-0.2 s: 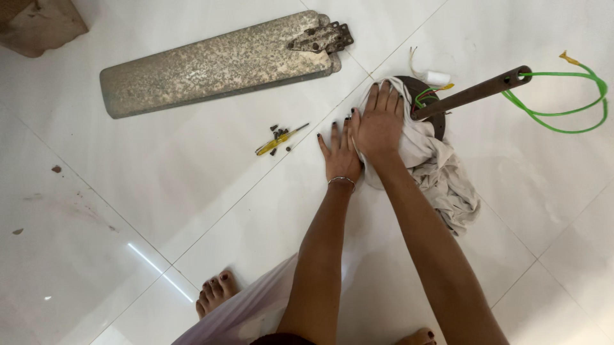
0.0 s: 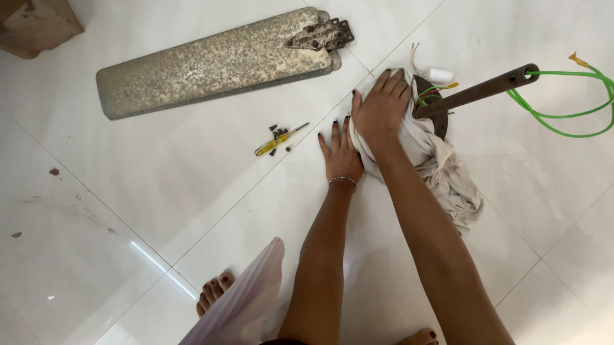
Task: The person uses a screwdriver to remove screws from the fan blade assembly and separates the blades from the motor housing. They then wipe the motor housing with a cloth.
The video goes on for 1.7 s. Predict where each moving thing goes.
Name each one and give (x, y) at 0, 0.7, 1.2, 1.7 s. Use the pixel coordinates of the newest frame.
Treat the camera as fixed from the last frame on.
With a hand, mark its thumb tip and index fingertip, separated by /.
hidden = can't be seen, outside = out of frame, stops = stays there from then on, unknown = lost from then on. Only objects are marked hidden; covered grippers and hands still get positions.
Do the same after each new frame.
off-white cloth: (429, 161) (432, 172) (437, 191) (425, 168)
right hand: (360, 92)/(392, 70) (364, 147)/(370, 121) (409, 175)/(420, 148) (422, 118)/(419, 94)

